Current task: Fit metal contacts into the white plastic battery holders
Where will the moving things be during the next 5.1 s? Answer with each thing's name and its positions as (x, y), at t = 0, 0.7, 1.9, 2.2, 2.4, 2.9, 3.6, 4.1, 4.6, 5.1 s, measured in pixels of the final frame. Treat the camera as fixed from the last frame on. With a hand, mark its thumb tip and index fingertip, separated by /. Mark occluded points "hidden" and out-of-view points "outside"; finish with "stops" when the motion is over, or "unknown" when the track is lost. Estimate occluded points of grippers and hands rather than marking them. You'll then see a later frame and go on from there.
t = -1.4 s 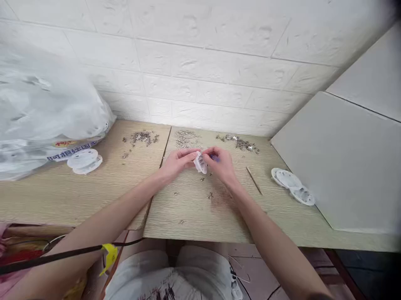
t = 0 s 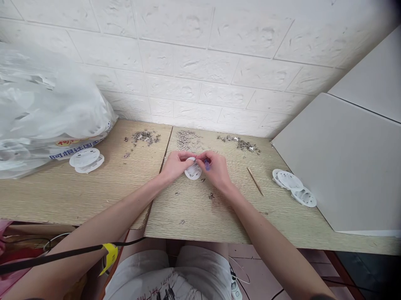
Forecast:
small screwdriver with translucent purple handle: (207, 165) (209, 162) (225, 150) (224, 150) (220, 153) (218, 154) (222, 157) (220, 152) (217, 150) (216, 148)
right hand: (199, 161)/(196, 161) (198, 161)/(197, 162) (215, 141)/(210, 146) (226, 135)/(208, 145) (205, 149)/(204, 150) (209, 144)/(199, 157) (201, 157)/(200, 151) (205, 149)/(200, 152) (200, 158)/(199, 156) (199, 157)/(199, 158)

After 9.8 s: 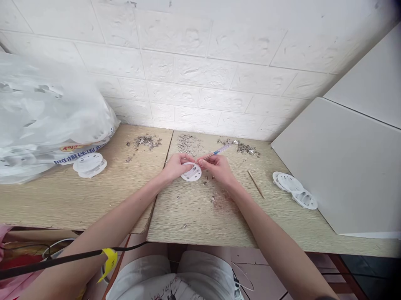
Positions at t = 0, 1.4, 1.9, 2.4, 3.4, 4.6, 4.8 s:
round white plastic battery holder: (191, 172) (188, 167) (189, 168) (191, 164) (196, 157) (192, 157) (192, 157)
small screwdriver with translucent purple handle: (216, 152) hidden hidden (234, 163) (214, 158) (208, 165) (209, 166)

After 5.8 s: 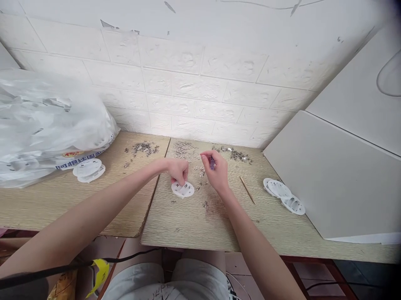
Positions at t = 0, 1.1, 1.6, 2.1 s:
round white plastic battery holder: (183, 189) (180, 196) (186, 171) (186, 170)
small screwdriver with translucent purple handle: (212, 163) (207, 167) (204, 169) (201, 170)
left hand: (181, 184)/(182, 187) (177, 189)/(179, 190) (188, 168)/(182, 166) (185, 167)/(182, 161)
right hand: (203, 155)/(201, 157) (200, 160)/(196, 159) (194, 164)/(192, 165) (192, 165)/(190, 165)

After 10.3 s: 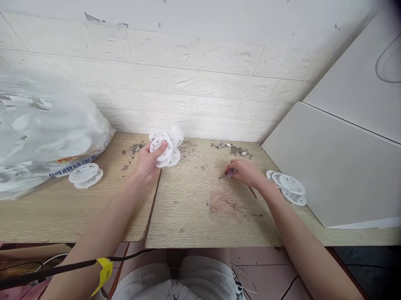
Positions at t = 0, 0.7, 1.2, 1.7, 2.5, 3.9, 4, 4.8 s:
small screwdriver with translucent purple handle: (230, 172) (232, 195) (191, 243) (188, 225) (179, 207) (186, 175) (180, 194) (204, 167)
bunch of white plastic battery holders: (166, 148) (164, 146) (163, 147) (161, 145) (151, 142) stops
short metal rod tool: (224, 175) (236, 179) stops
left hand: (168, 144)/(166, 141) (167, 143)/(164, 142) (166, 143)/(164, 141) (164, 143)/(161, 139) (153, 137)/(150, 135) stops
right hand: (230, 171)/(225, 174) (229, 194)/(226, 199) (183, 256)/(172, 244) (184, 253)/(167, 225) (169, 219)/(160, 206) (177, 182)/(171, 179) (170, 200)/(162, 188) (193, 163)/(203, 151)

